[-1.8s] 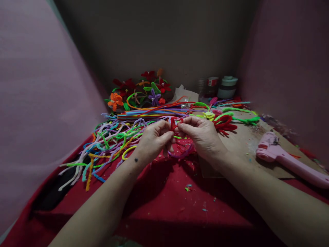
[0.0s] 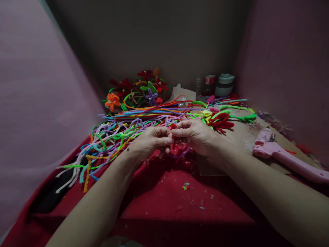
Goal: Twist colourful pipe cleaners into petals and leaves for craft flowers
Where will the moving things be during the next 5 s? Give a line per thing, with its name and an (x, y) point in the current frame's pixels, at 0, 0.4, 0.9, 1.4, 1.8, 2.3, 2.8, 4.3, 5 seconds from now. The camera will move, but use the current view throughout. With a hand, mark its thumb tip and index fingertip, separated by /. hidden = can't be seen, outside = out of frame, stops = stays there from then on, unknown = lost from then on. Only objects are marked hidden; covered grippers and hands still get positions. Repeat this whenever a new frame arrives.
left hand: (175, 142)/(172, 143) (175, 145)/(175, 147) (172, 131)/(168, 133) (172, 133)/(170, 132) (172, 135)/(172, 135) (173, 131)/(171, 132) (172, 135)/(173, 129) (173, 132)/(171, 136) (173, 139)/(171, 141)
right hand: (170, 133)/(177, 134) (170, 133)/(176, 135) (168, 136)/(172, 138) (168, 138)/(173, 143) (166, 142)/(172, 145) (170, 144)/(171, 145) (169, 142)/(172, 143) (167, 143)/(175, 145) (169, 132)/(178, 136)

